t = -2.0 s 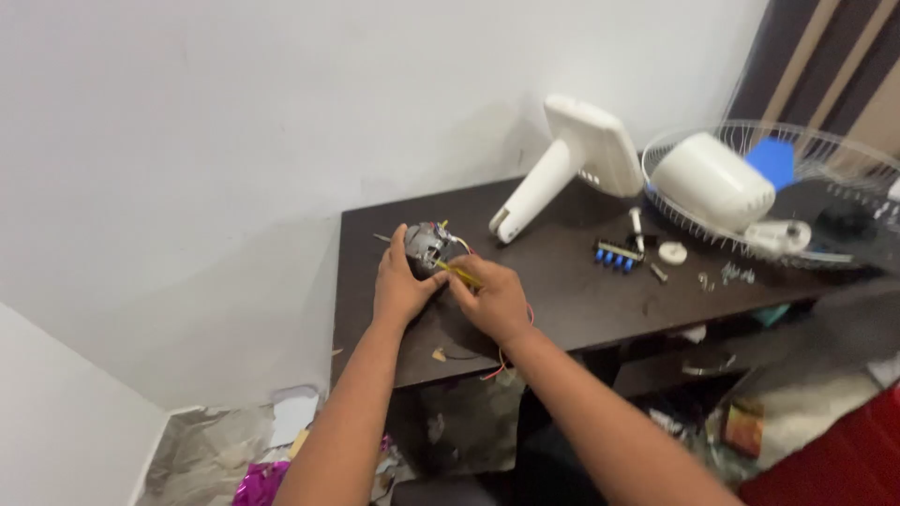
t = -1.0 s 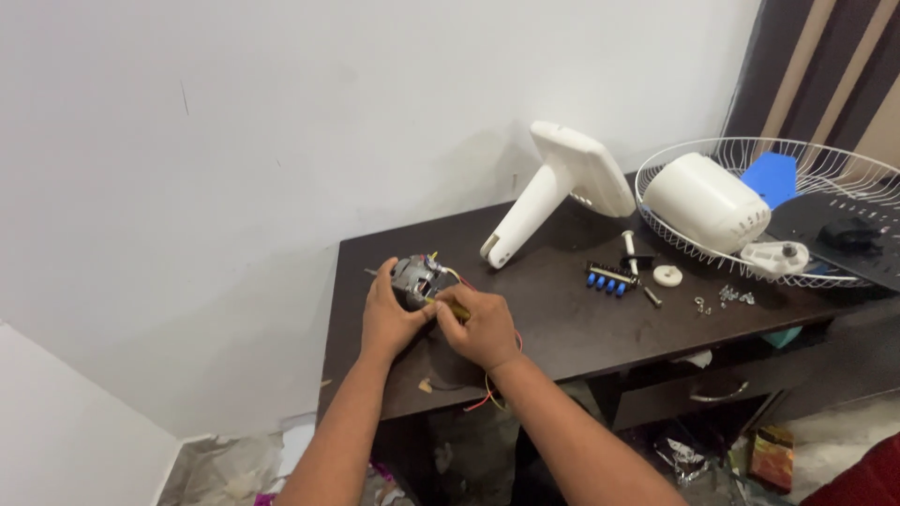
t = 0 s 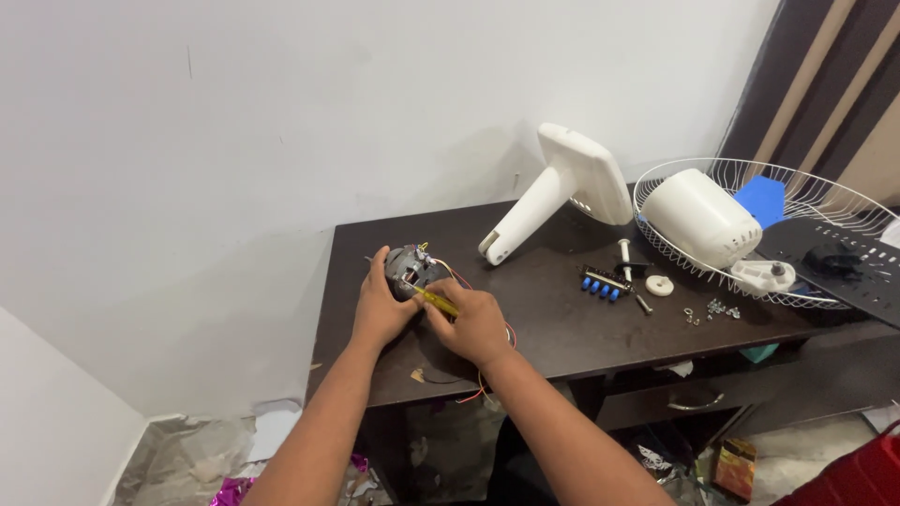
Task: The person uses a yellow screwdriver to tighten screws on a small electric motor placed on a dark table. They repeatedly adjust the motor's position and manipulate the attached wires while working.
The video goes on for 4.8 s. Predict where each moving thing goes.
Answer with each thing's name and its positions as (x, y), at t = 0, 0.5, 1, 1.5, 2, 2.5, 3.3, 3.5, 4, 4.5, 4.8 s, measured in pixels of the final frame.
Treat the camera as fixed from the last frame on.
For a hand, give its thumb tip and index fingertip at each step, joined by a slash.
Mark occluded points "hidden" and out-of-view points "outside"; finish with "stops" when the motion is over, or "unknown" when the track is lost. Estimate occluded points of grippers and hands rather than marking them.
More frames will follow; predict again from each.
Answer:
left hand: (422, 298)/(382, 247) (426, 296)/(383, 264) (425, 292)/(388, 263) (424, 290)/(391, 266) (423, 291)/(389, 267) (423, 289)/(388, 264) stops

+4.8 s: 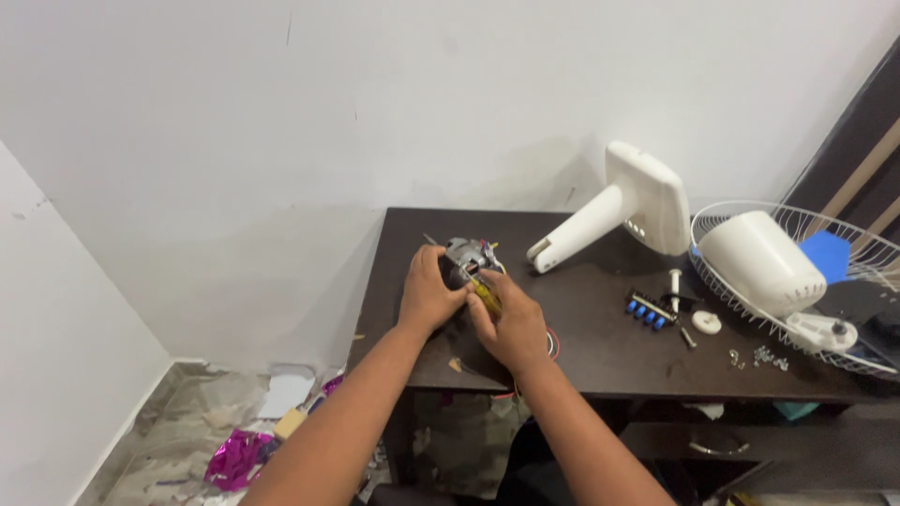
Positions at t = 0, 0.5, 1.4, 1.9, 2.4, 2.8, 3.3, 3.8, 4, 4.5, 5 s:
right hand: (475, 297)/(485, 277) (469, 292)/(479, 286) (480, 288)/(489, 292) (473, 300)/(478, 291) (477, 299)/(489, 293) (476, 295)/(495, 284) (477, 296)/(490, 297) (479, 297)/(484, 289) (484, 286)/(495, 298) (475, 293)/(484, 292) (482, 295)/(494, 299)

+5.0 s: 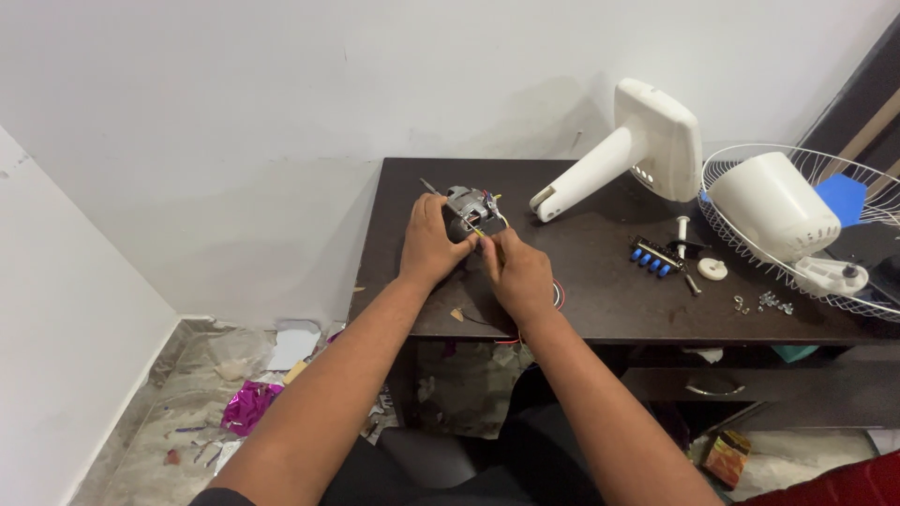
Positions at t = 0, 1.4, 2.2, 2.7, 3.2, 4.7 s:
right hand: (483, 240)/(495, 243) (474, 237)/(483, 240) (474, 238)/(493, 250) (476, 235)/(492, 221) (480, 236)/(494, 233) (484, 234)/(492, 240)

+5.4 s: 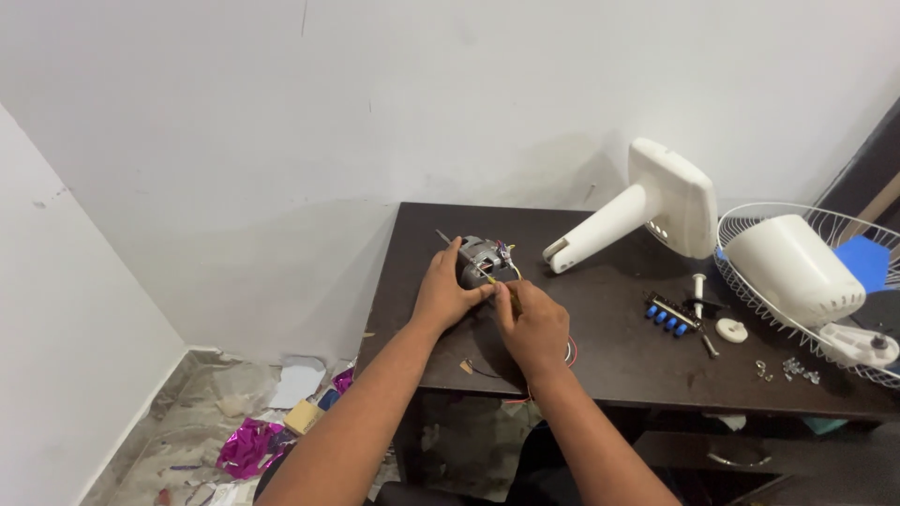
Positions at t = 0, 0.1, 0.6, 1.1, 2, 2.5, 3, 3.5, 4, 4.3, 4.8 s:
yellow screwdriver: (492, 281) (493, 283) (498, 284) (498, 283) (500, 284) (500, 281) (497, 280) (497, 284) (498, 283) (502, 284) (523, 288)
right hand: (497, 287)/(504, 290) (499, 287)/(506, 290) (504, 283)/(511, 286) (507, 283)/(512, 286) (510, 282)/(516, 284) (509, 282)/(513, 281) (501, 290)/(506, 284) (498, 293)/(509, 295) (510, 282)/(509, 289) (509, 288)/(508, 289) (507, 286)/(522, 268)

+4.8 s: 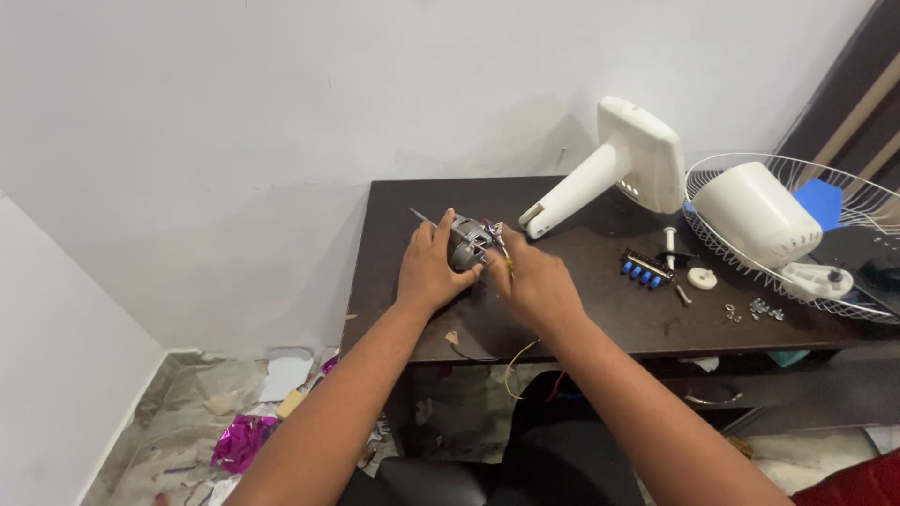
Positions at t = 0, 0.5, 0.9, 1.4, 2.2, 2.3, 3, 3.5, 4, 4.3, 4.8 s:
yellow screwdriver: (506, 259) (491, 252) (494, 251) (507, 259) (505, 260) (492, 249) (489, 253) (492, 262) stops
right hand: (490, 258)/(504, 239) (481, 254)/(492, 242) (499, 243)/(486, 260) (494, 248)/(499, 241) (489, 255)/(501, 245) (501, 242)/(513, 263) (498, 250)/(498, 265) (492, 269)/(489, 258) (490, 262)/(503, 272) (499, 265)/(503, 262) (499, 256)/(497, 261)

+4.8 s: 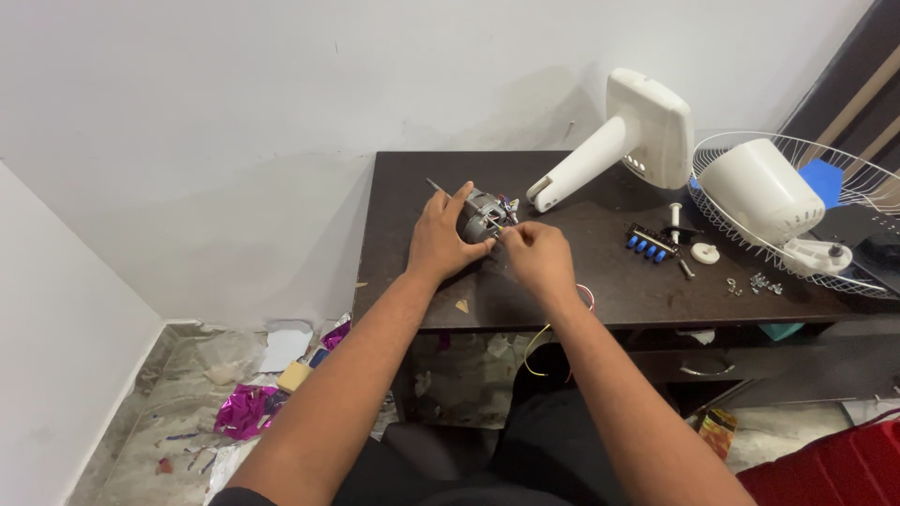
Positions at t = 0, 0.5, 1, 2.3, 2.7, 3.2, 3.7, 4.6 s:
right hand: (508, 230)/(505, 236) (498, 238)/(501, 222) (516, 238)/(507, 222) (525, 227)/(521, 239) (531, 221)/(523, 236) (544, 209)/(527, 242) (522, 226)/(526, 245) (519, 234)/(519, 246)

